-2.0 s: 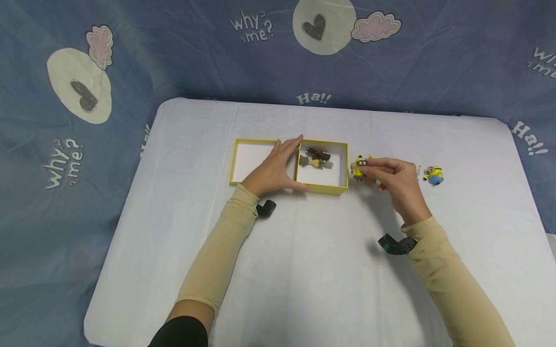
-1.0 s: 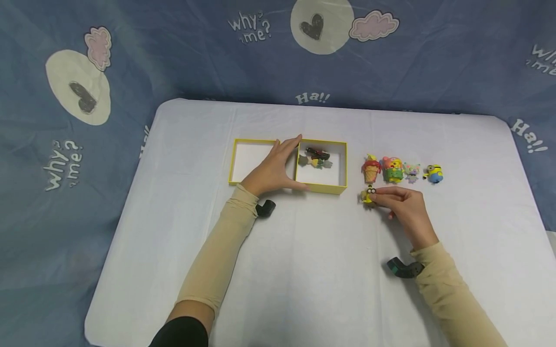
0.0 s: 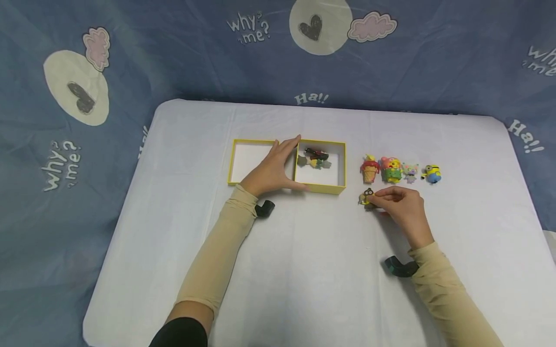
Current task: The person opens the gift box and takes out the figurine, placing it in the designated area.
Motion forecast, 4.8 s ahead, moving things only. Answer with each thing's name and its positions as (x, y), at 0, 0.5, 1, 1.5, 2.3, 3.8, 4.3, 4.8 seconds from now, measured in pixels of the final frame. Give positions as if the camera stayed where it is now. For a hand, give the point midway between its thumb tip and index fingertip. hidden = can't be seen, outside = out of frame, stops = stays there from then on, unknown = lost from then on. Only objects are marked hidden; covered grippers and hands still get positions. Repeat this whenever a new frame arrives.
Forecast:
right hand: (362, 197) (363, 197) (369, 193) (369, 184) (342, 173) (302, 166) (300, 164) (295, 164)

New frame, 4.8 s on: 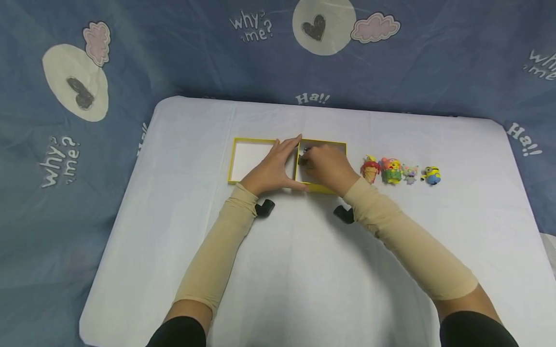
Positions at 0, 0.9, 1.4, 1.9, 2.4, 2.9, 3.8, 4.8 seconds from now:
gray-haired figurine in green outfit: (303, 161) (303, 166) (304, 170) (306, 170) (308, 167) (313, 165) (330, 165) (362, 169)
right hand: (296, 164) (294, 166) (294, 168) (298, 172) (298, 166) (304, 160) (323, 155) (353, 162)

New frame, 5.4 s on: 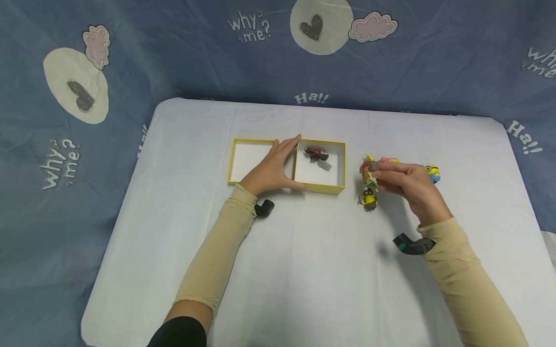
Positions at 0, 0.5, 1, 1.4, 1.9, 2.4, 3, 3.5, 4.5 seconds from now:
gray-haired figurine in green outfit: (372, 178) (383, 184) (385, 191) (388, 196) stops
right hand: (365, 171) (377, 178) (380, 184) (382, 190) stops

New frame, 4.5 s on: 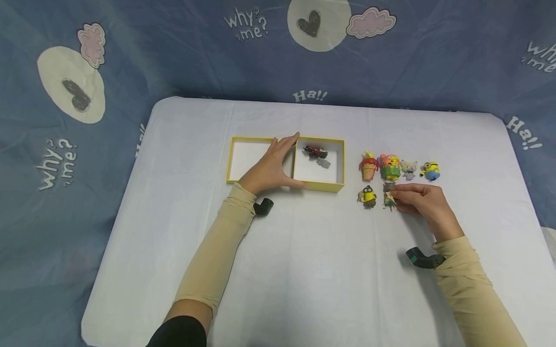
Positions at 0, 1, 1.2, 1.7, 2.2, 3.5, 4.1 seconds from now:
right hand: (381, 191) (378, 188) (375, 186) (370, 188) (375, 189) (382, 191) (383, 190)

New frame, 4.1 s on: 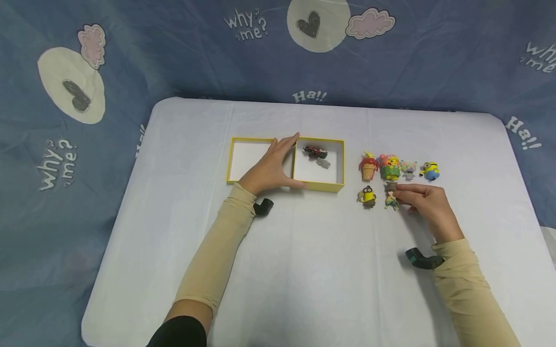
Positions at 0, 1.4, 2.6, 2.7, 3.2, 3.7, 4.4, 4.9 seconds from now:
right hand: (383, 190) (391, 178) (329, 166) (327, 165) (320, 166) (316, 166) stops

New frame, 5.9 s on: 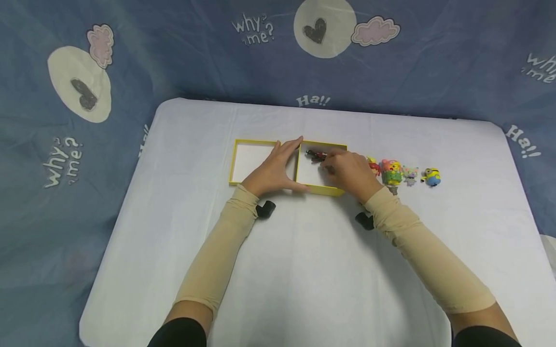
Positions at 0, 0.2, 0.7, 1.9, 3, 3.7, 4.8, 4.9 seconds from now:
tiny gray figurine: (328, 170) (329, 170) (329, 170) hidden (331, 168) (352, 173) (390, 180) (393, 181)
right hand: (315, 170) (315, 169) (315, 170) (314, 168) (323, 161) (344, 168) (381, 176) (384, 178)

